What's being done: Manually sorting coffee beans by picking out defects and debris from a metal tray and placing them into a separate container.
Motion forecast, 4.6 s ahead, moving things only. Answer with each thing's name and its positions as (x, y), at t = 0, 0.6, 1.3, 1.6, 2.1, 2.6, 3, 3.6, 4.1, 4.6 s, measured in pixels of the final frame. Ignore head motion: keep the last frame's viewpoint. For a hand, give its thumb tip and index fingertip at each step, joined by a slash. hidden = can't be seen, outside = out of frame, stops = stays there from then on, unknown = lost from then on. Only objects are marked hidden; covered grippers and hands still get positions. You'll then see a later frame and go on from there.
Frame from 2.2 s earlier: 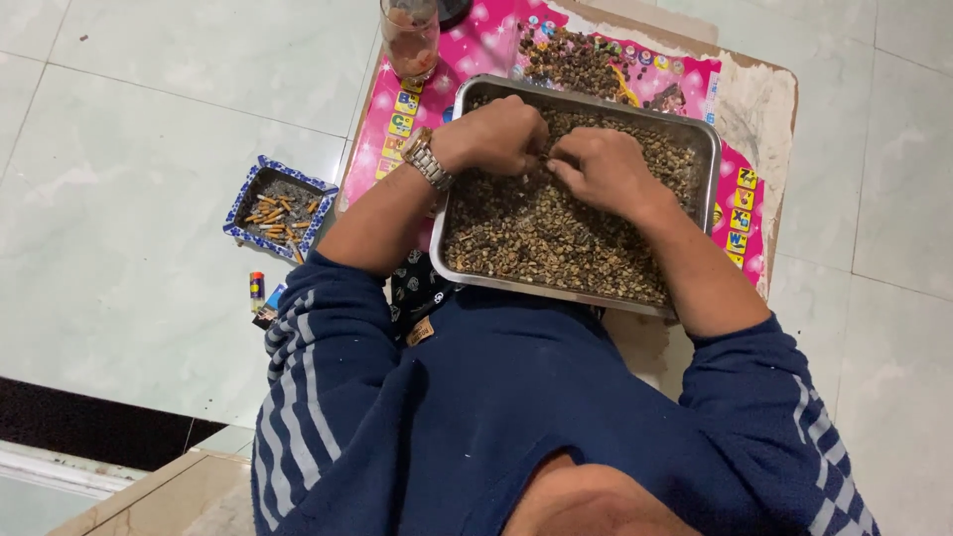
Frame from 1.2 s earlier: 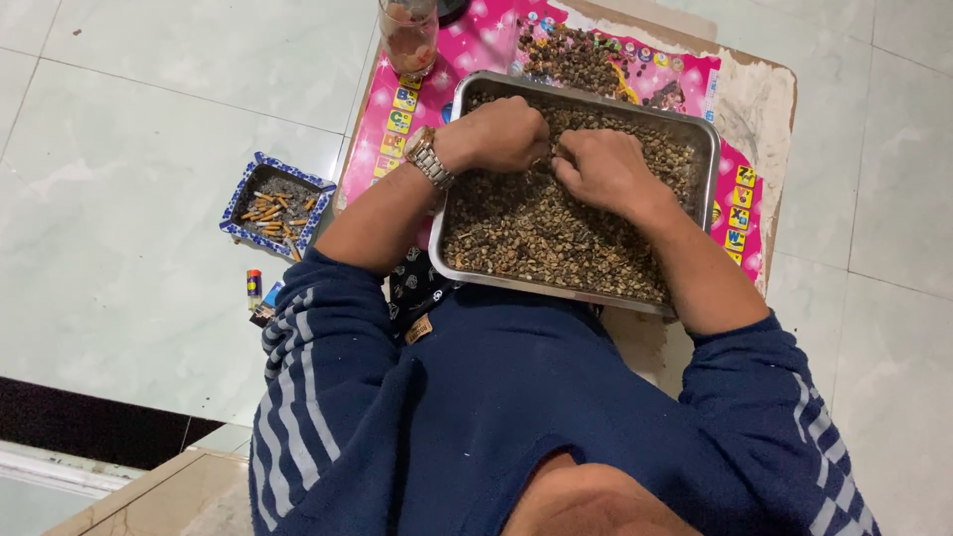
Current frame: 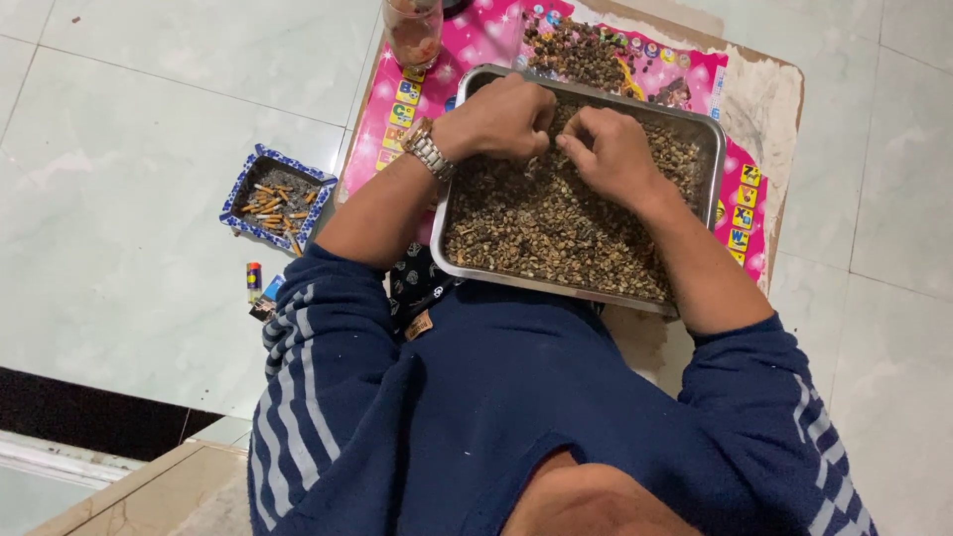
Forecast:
left hand: (533, 137)/(531, 138) (535, 158)/(539, 150) (537, 166)/(539, 149) (538, 165)/(539, 149) (543, 166)/(537, 150) (550, 166)/(544, 154) (553, 166)/(547, 153) (560, 163)/(547, 149) (550, 164)/(545, 152) (546, 163)/(540, 146)
right hand: (568, 143)/(575, 144) (592, 113)/(580, 107) (599, 113)/(582, 92) (597, 113)/(581, 92) (603, 113)/(586, 90) (616, 102)/(607, 74) (611, 108)/(601, 81) (615, 109)/(603, 87) (613, 106)/(602, 80) (615, 65)/(612, 68)

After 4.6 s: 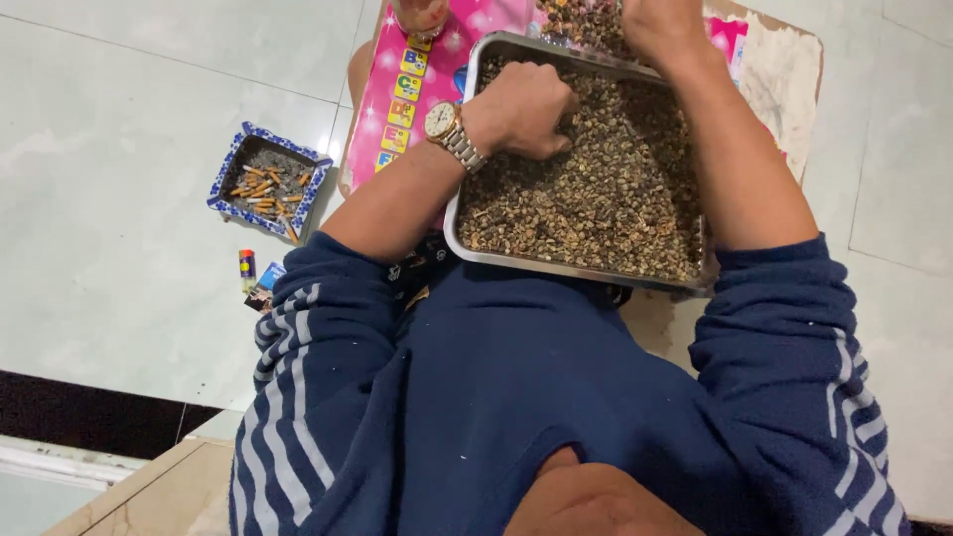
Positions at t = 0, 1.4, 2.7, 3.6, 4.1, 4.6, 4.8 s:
left hand: (555, 135)/(549, 116) (554, 96)/(552, 98) (573, 54)/(579, 75) (543, 167)/(542, 146) (546, 88)/(523, 108) (543, 98)/(541, 96) (558, 114)/(547, 100)
right hand: (633, 23)/(629, 27) (603, 97)/(597, 91) (604, 93)/(595, 82) (570, 150)/(581, 123) (625, 87)/(624, 116) (587, 106)/(592, 89) (586, 117)/(598, 102)

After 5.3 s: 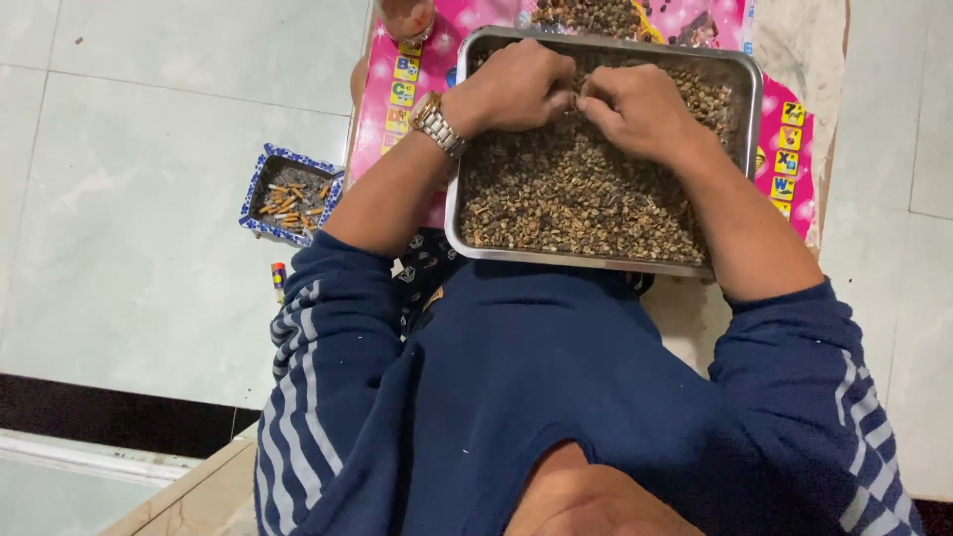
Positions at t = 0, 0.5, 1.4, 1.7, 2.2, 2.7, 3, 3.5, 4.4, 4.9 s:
left hand: (556, 98)/(551, 96) (540, 99)/(548, 101) (548, 98)/(541, 97) (549, 89)/(553, 92) (571, 85)/(579, 69) (583, 72)/(595, 64) (581, 69)/(590, 58) (579, 64)/(573, 69) (584, 74)/(582, 74) (582, 76)/(587, 68)
right hand: (587, 104)/(592, 101) (598, 105)/(584, 100) (593, 87)/(603, 81) (586, 102)/(587, 89) (581, 99)/(581, 90) (585, 87)/(578, 77) (596, 64)/(585, 80) (594, 65)/(584, 82) (599, 80)/(587, 90) (595, 75)/(592, 89)

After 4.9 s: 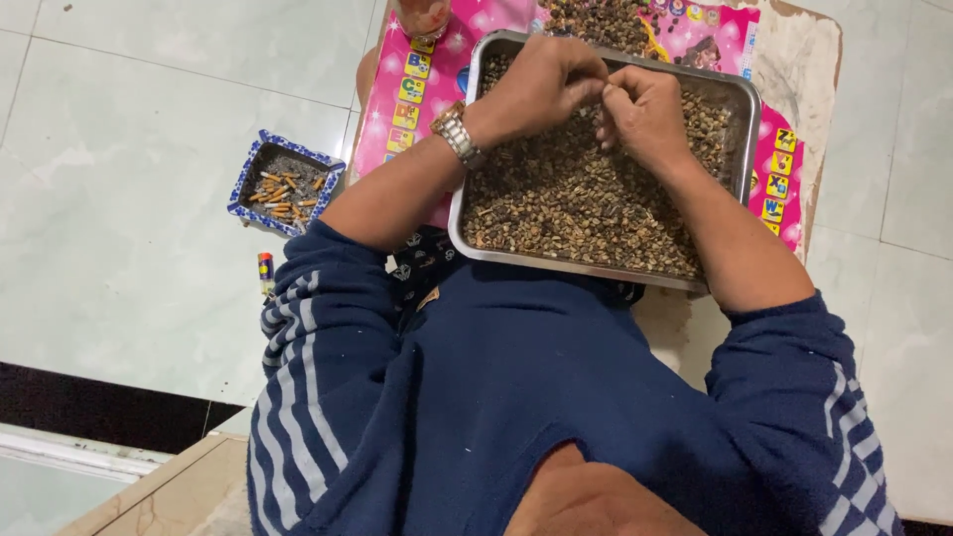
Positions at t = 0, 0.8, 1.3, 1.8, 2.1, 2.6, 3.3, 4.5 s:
small coffee bean: (605, 83) (590, 93) (590, 102) (588, 81) (586, 68) (598, 88) (598, 87) (592, 81)
left hand: (595, 90)/(601, 84) (579, 99)/(585, 95) (566, 105)/(562, 106) (562, 60)/(571, 63) (575, 64)/(577, 64) (585, 105)/(579, 104) (586, 80)/(590, 85) (578, 80)/(579, 78)

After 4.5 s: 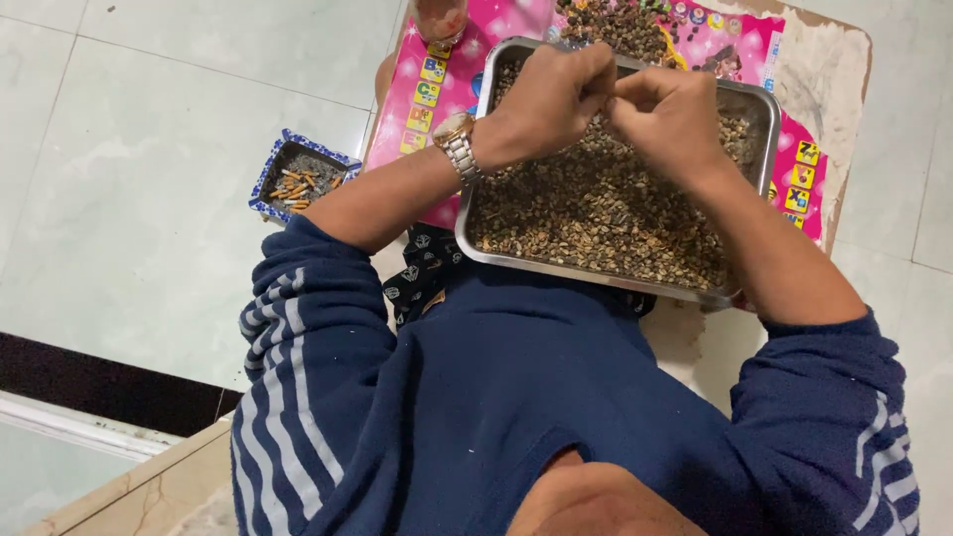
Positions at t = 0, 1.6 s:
left hand: (598, 94)/(599, 93) (585, 45)/(593, 28)
right hand: (615, 103)/(609, 96) (646, 48)/(665, 16)

